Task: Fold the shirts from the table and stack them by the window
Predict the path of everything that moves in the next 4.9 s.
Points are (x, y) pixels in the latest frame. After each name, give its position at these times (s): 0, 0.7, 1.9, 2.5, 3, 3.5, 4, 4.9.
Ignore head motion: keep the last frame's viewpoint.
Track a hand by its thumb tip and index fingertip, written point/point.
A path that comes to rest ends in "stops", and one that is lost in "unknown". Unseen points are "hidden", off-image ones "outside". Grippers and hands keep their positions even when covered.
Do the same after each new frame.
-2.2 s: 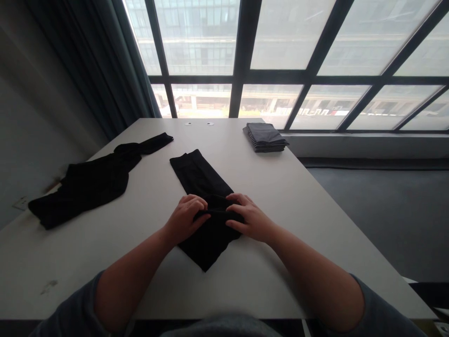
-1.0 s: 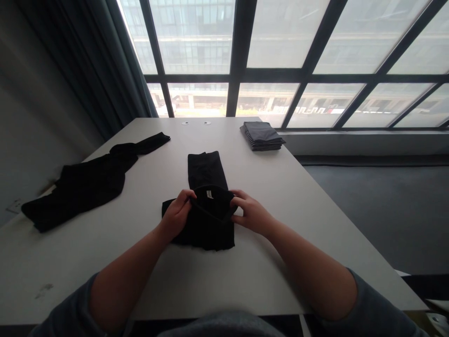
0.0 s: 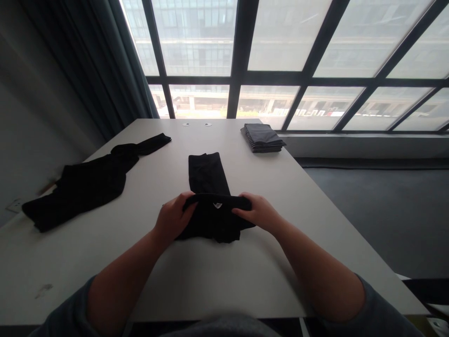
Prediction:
black polo shirt with striped sleeve: (209, 206) (209, 207) (204, 164) hidden hidden (231, 287) (210, 206) (211, 209)
left hand: (194, 202)/(194, 196) (185, 220)/(188, 195) unknown
right hand: (232, 211)/(237, 206) (239, 215)/(233, 204) outside unknown

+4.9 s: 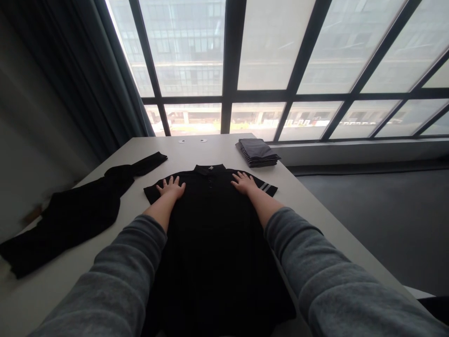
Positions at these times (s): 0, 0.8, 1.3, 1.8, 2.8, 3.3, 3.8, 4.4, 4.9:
black polo shirt with striped sleeve: (212, 229) (210, 226) (209, 225) (210, 221) (210, 221) (208, 217) (208, 212) (208, 214) (208, 225)
left hand: (185, 182)/(178, 177) (176, 178)/(170, 174) (178, 177)/(172, 173) (194, 173)/(189, 169) (169, 279)/(179, 251) (135, 301)/(148, 284) (138, 288)/(143, 282) (142, 293)/(147, 285) (143, 299)/(147, 291)
right hand: (231, 182)/(233, 174) (244, 175)/(244, 173) (242, 177)/(245, 172) (226, 175)/(229, 169) (255, 299)/(238, 265) (276, 272)/(267, 267) (264, 286)/(259, 271) (281, 265)/(272, 261) (277, 320)/(269, 304)

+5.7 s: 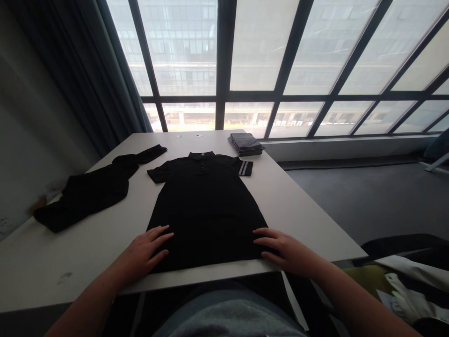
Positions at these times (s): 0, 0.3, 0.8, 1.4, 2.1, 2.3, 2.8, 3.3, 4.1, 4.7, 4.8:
left hand: (167, 248)/(173, 233) (184, 226)/(187, 212) (179, 234)/(184, 219) (240, 180)/(237, 173) (242, 179)/(241, 174) (244, 178)/(242, 175) (247, 184)/(247, 178) (252, 193)/(252, 186) (235, 177)/(233, 171) stops
right hand: (262, 251)/(252, 243) (243, 240)/(234, 219) (245, 252)/(234, 230) (247, 168)/(254, 169) (251, 163)/(248, 160) (249, 160)/(244, 158) (239, 160)/(235, 157) (228, 172)/(225, 172) (241, 179)/(243, 174) (231, 167)/(230, 163) (229, 166)/(230, 162)

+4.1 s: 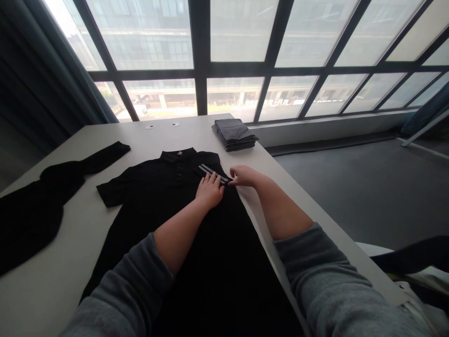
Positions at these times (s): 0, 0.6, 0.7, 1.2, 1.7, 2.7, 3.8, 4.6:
right hand: (231, 184)/(233, 177) (216, 170)/(216, 163) (214, 167)/(216, 161) (217, 161)/(220, 154) (227, 192)/(226, 179) (223, 197)/(224, 181) (129, 205)/(135, 188) (118, 212)/(123, 200)

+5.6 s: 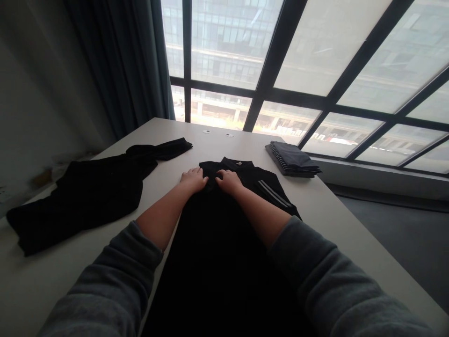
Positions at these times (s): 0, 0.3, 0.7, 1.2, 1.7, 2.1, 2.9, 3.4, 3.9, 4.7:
left hand: (207, 177)/(204, 170) (208, 181)/(204, 172) (205, 182)/(200, 172) (190, 191)/(190, 190) (186, 190)/(184, 188) (195, 212)/(191, 197) (139, 270)/(144, 245) (215, 264)/(214, 238) (195, 282)/(188, 251) (219, 236)/(216, 217)
right hand: (216, 178)/(218, 172) (215, 173)/(213, 169) (217, 175)/(214, 171) (196, 173)/(198, 164) (196, 172)/(199, 164) (196, 172)/(199, 164) outside/(138, 315) (239, 272)/(239, 237) (297, 305)/(296, 266) (275, 265)/(268, 238)

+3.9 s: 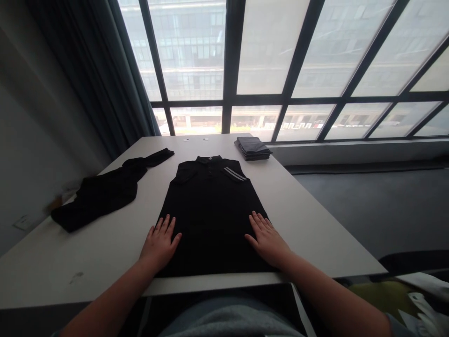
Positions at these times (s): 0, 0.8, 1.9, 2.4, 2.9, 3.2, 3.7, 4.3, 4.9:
black polo shirt with striped sleeve: (212, 208) (212, 208) (212, 208) (212, 208) (212, 208) (212, 208) (210, 211) (214, 214) (223, 218)
left hand: (179, 234)/(174, 219) (194, 207)/(193, 197) (217, 187)/(213, 180) (211, 238)/(220, 222) (178, 256)/(187, 238) (149, 264)/(149, 247) (145, 261)/(144, 262) (144, 262)/(146, 259) (171, 258)/(185, 255)
right hand: (244, 235)/(249, 217) (231, 216)/(229, 203) (234, 197)/(241, 187) (235, 196)/(243, 186) (233, 202)/(232, 191) (233, 201)/(233, 191) (180, 181)/(183, 182) (174, 182)/(176, 177) (192, 167)/(194, 169)

